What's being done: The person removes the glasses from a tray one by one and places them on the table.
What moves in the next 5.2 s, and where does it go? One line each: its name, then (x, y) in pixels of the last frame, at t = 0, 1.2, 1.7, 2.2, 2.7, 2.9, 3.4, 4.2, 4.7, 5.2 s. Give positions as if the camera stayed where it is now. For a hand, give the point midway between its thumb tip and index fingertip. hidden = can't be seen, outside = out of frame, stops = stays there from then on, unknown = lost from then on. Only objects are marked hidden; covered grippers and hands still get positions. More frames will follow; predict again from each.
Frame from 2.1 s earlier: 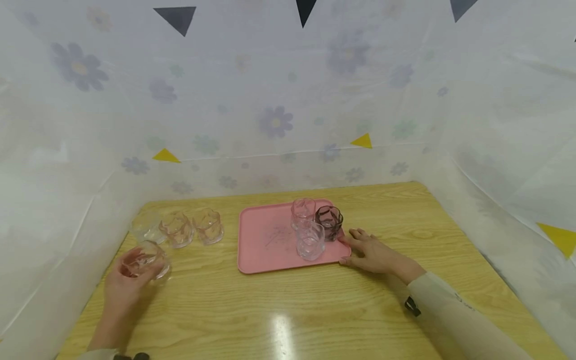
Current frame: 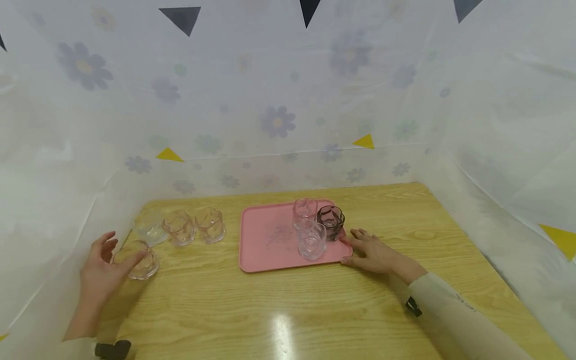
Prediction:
clear glass: (312, 241) (312, 241) (312, 241) (312, 241) (312, 241) (312, 241) (311, 240) (311, 239) (311, 239) (295, 239)
left hand: (131, 241) (236, 237) (269, 238) (288, 239) (302, 241) (305, 240) (311, 237) (320, 234) (319, 236) (303, 234)

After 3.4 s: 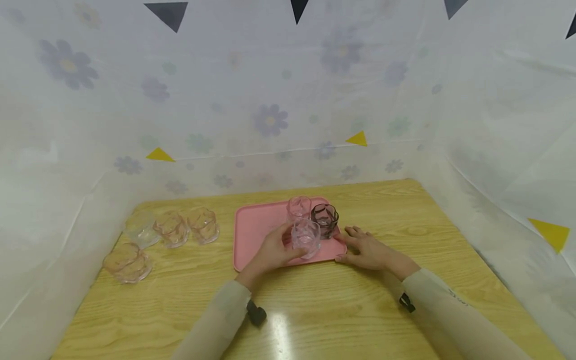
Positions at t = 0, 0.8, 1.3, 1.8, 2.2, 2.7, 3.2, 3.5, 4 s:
clear glass: (306, 239) (306, 238) (305, 238) (289, 238) (274, 240) (250, 241) (228, 244) (216, 246) (196, 252)
left hand: (306, 236) (315, 233) (313, 234) (297, 233) (282, 235) (258, 237) (234, 237) (222, 239) (201, 245)

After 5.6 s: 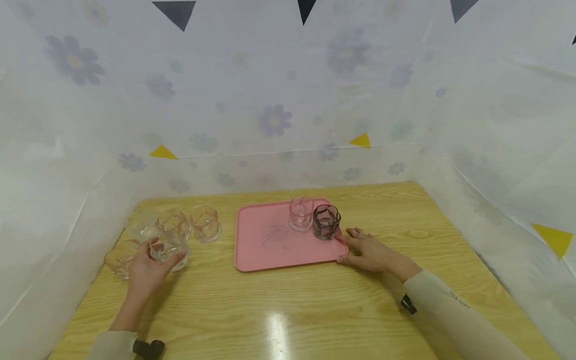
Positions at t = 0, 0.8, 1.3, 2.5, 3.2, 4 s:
left hand: (173, 244) (167, 245) (164, 252) (257, 231) (284, 220) (298, 211)

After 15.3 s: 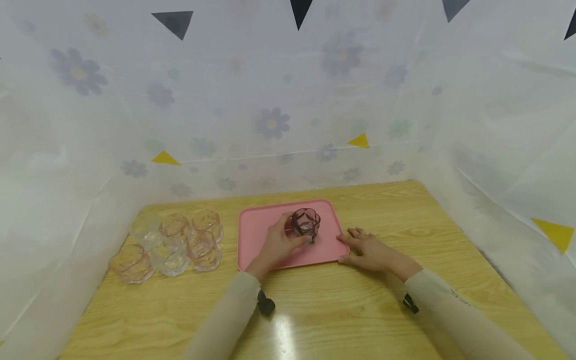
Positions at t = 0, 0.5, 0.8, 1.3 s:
dark smoky glass: (306, 225) (274, 232) (259, 243) (228, 264)
left hand: (307, 225) (276, 233) (260, 244) (227, 265)

